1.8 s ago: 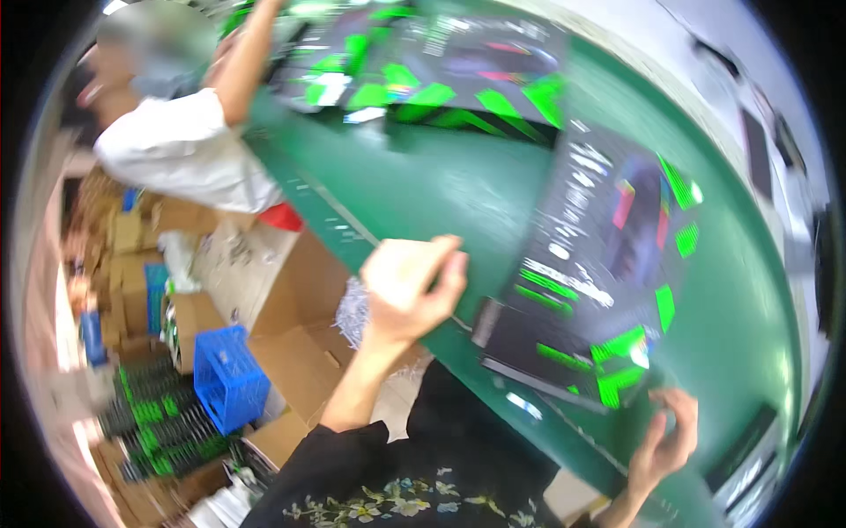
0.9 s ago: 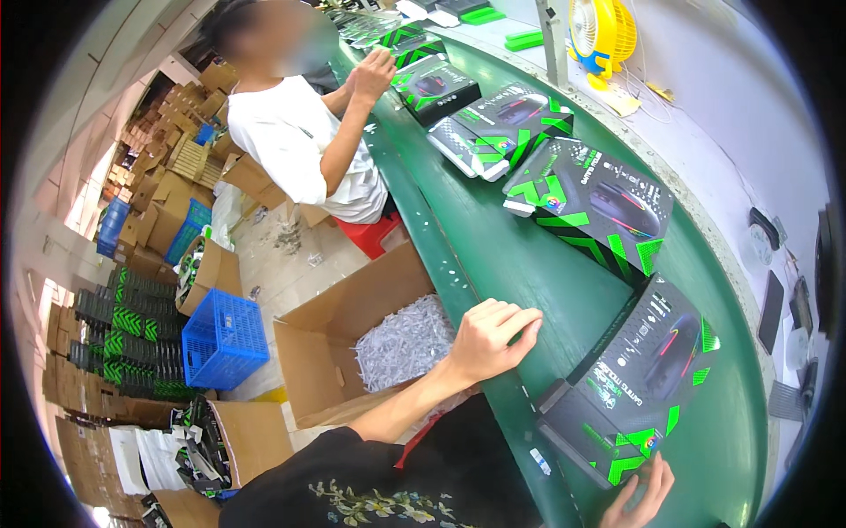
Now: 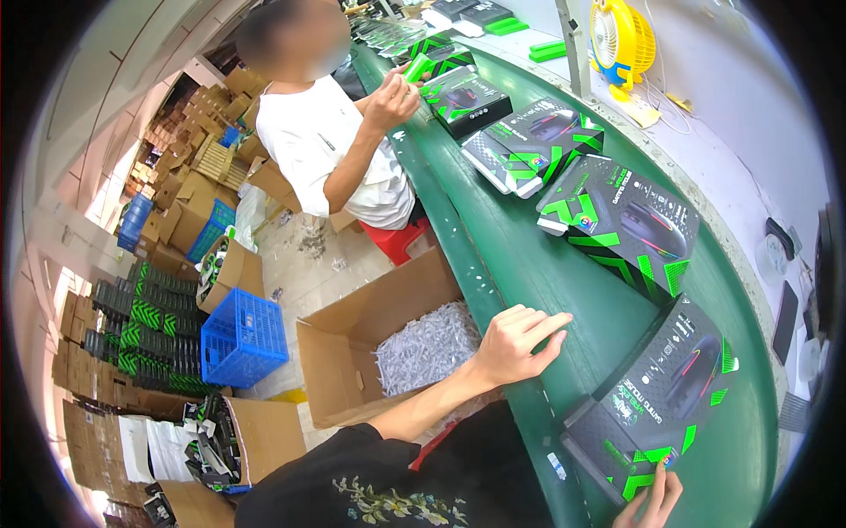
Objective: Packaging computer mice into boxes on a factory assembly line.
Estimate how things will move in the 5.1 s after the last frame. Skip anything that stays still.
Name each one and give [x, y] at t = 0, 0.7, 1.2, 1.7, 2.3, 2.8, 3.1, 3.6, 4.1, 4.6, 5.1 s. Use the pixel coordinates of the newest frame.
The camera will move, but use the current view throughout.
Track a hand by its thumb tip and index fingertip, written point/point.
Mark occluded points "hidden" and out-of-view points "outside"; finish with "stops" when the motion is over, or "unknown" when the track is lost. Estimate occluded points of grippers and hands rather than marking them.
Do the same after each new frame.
black and green gaming mouse box: [653, 399] [655, 398] [676, 413] [710, 407] [701, 433] [684, 437] [678, 449] [698, 433] [685, 439] [705, 459] outside
black and green gaming mouse box: [624, 224] [624, 224] [624, 224] [624, 224] [624, 224] [624, 224] [624, 224] [624, 224] [624, 224] [624, 224] [660, 315]
white adhesive backing strip: [551, 226] [551, 226] [551, 226] [551, 226] [551, 226] [551, 226] [551, 226] [551, 226] [551, 226] [551, 226] [595, 349]
left hand: [559, 331]/[568, 317] [571, 403]/[597, 394] [612, 453]/[640, 431] [680, 314]/[708, 301] [663, 359]/[674, 377] [642, 434]/[669, 411] [665, 439]/[686, 417] [666, 449]/[696, 415] [644, 450]/[663, 452] [709, 393]/[726, 331] [634, 402]/[646, 338]
right hand: [651, 490]/[663, 463] [657, 494]/[669, 462] [681, 506]/[690, 487] [743, 479]/[772, 435] [734, 509]/[719, 482] [701, 497]/[737, 459] [714, 497]/[745, 461] [720, 515]/[748, 468] [714, 522]/[761, 472] unknown

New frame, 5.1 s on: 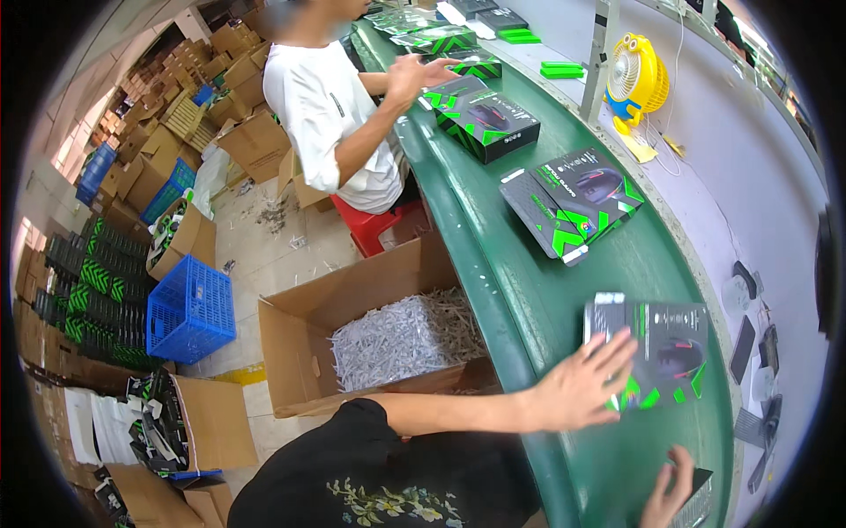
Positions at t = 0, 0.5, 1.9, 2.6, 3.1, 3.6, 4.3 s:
black and green gaming mouse box: [648, 350] [627, 403] [624, 432] [624, 432] [624, 432] [638, 449] [653, 439]
white adhesive backing strip: [608, 298] hidden [492, 437] hidden hidden hidden hidden
white adhesive backing strip: [606, 394] [606, 486] hidden [432, 353] hidden hidden hidden
left hand: [614, 417]/[629, 365] [597, 392]/[615, 364] [503, 427]/[495, 425] [376, 336]/[379, 330] [490, 386]/[484, 383] [556, 462]/[593, 463] [633, 388]/[650, 378]
right hand: [671, 464]/[678, 447] [614, 479]/[620, 475] outside [443, 376]/[446, 360] [566, 526]/[574, 507] [605, 526]/[628, 498] [691, 476]/[705, 426]

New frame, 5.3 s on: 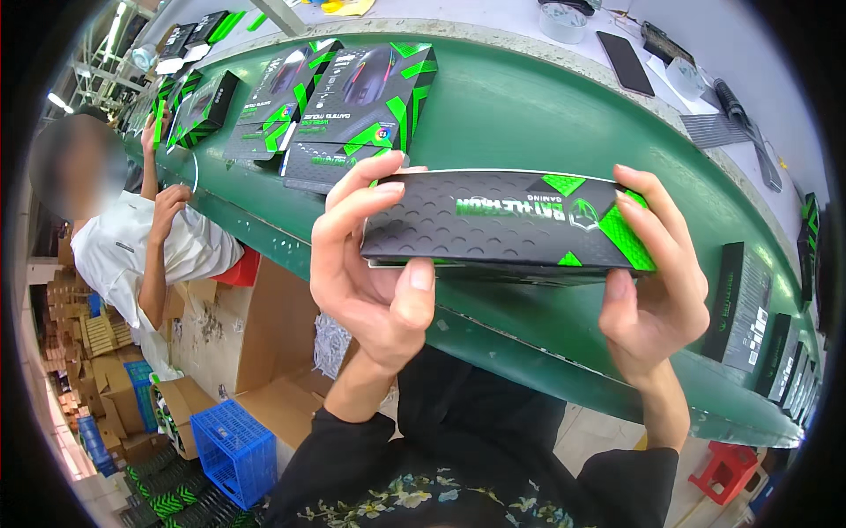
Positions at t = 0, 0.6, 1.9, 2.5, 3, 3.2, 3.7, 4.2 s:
black and green gaming mouse box: [509, 227] [529, 267] [817, 271] [743, 315] stops
black and green gaming mouse box: [360, 116] [360, 116] [376, 121] [467, 214] [478, 224] [478, 222] [486, 253] [486, 253]
white adhesive backing strip: hidden hidden hidden [361, 248] [396, 281] [398, 280] [402, 295] hidden
white adhesive backing strip: [390, 169] [390, 169] [390, 169] [522, 303] [560, 304] [561, 303] [594, 363] [316, 326]
left hand: [421, 254]/[382, 185] [422, 333]/[413, 235] [409, 198]/[382, 135] [357, 236]/[354, 200] [402, 266]/[396, 254] [400, 262]/[392, 257] [391, 285]/[381, 282] [274, 348]/[270, 347]
right hand: [606, 268]/[619, 198] [649, 333]/[621, 284] [810, 237]/[809, 196] [537, 301]/[539, 284] [574, 284]/[579, 277] [575, 281]/[580, 277] [619, 350]/[631, 344] [383, 377]/[361, 365]

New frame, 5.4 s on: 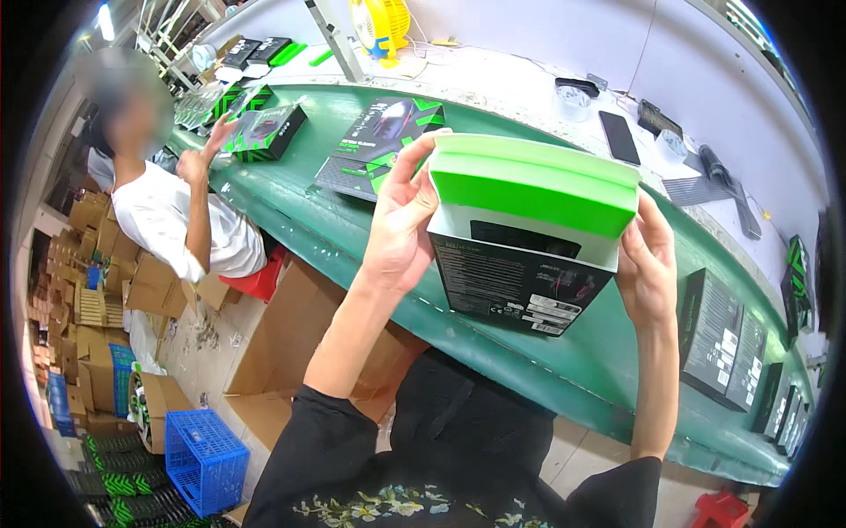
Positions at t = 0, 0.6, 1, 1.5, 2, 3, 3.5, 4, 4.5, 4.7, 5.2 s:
black and green gaming mouse box: [529, 231] [523, 283] [538, 270] [538, 281] [584, 300] [680, 305] stops
black and green gaming mouse box: [377, 148] [377, 148] [377, 148] [377, 148] [377, 148] [437, 186] [472, 223] [486, 236] [501, 248] stops
white adhesive backing strip: hidden hidden hidden hidden hidden [400, 237] [414, 274] [419, 296] [303, 346] hidden hidden
white adhesive backing strip: hidden [411, 189] [411, 189] [411, 189] [411, 189] [411, 189] [522, 269] [541, 291] [358, 324] [307, 330] hidden
left hand: [435, 177]/[440, 137] [410, 279]/[434, 287] [439, 264]/[452, 265] [493, 288]/[476, 234] [498, 316]/[533, 295] [473, 268]/[481, 230] [415, 255]/[412, 250] [413, 276]/[413, 268] [269, 360]/[267, 360] [264, 353]/[261, 351] [419, 305]/[448, 273]
right hand: [628, 228]/[613, 180] [634, 340]/[611, 285] [629, 325]/[618, 272] [616, 316]/[617, 266] [664, 331]/[641, 295] [565, 225]/[556, 204] [548, 269]/[550, 259] [560, 285]/[565, 283] [565, 329]/[582, 306] [352, 374]/[348, 357] [600, 310]/[590, 271]

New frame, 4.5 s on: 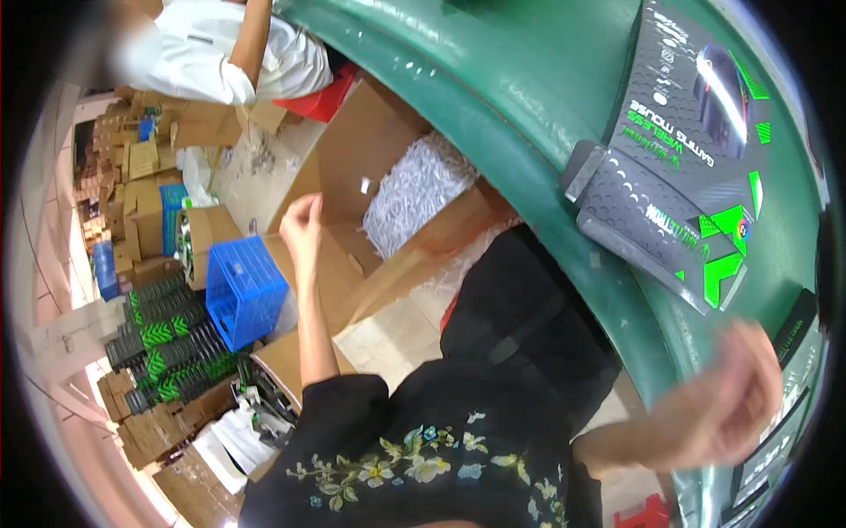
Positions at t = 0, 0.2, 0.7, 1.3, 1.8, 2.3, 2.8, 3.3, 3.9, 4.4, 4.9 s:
black and green gaming mouse box: [681, 158] [681, 158] [681, 158] [745, 162] [755, 150] [760, 204] [758, 208] [769, 223] [794, 229] [818, 290] [809, 333]
white adhesive backing strip: [452, 196] [363, 184] hidden hidden hidden hidden hidden hidden hidden hidden hidden
left hand: [318, 199]/[315, 197] [310, 192]/[307, 189] [549, 187]/[616, 163] [668, 54]/[688, 40] outside [693, 110]/[725, 135] [701, 198]/[736, 164] [716, 220]/[741, 183] [690, 172]/[716, 130] [790, 221]/[758, 107] [520, 49]/outside
right hand: [728, 353]/[759, 341] [419, 261]/[419, 236] [742, 321]/[761, 271] [804, 285]/[805, 229] unknown

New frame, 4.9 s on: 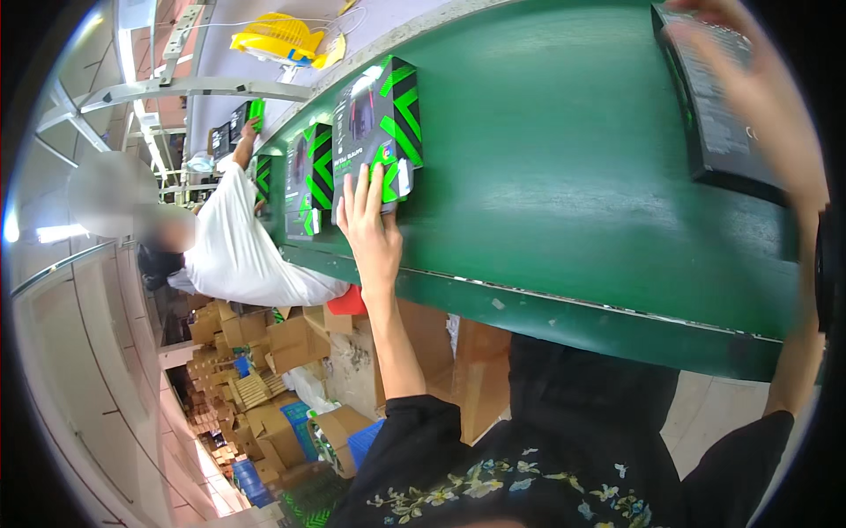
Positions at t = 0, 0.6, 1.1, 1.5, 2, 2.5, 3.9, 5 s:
black and green gaming mouse box: [727, 106] [779, 120] stops
black and green gaming mouse box: [377, 139] [496, 163] [501, 167] [505, 167] [519, 173] [531, 161] [585, 160] [518, 190]
white adhesive backing strip: hidden [437, 253] [447, 258] [451, 258] [391, 316] hidden hidden hidden
white adhesive backing strip: hidden [596, 195] [612, 197] [617, 198] [626, 203] [650, 218] hidden hidden
left hand: [406, 201]/[382, 160] [428, 248]/[413, 221] [442, 239]/[434, 235] [444, 237]/[436, 239] [387, 316]/[385, 314] [446, 329]/[453, 330] [506, 275]/[529, 240] [375, 277]/[355, 266]
right hand: [697, 59]/[668, 12] [602, 181]/[590, 168] [607, 173]/[614, 164] [613, 176]/[619, 166] [626, 169]/[639, 161] [637, 190]/[645, 181] [726, 219]/[683, 167] [676, 128]/[607, 122]

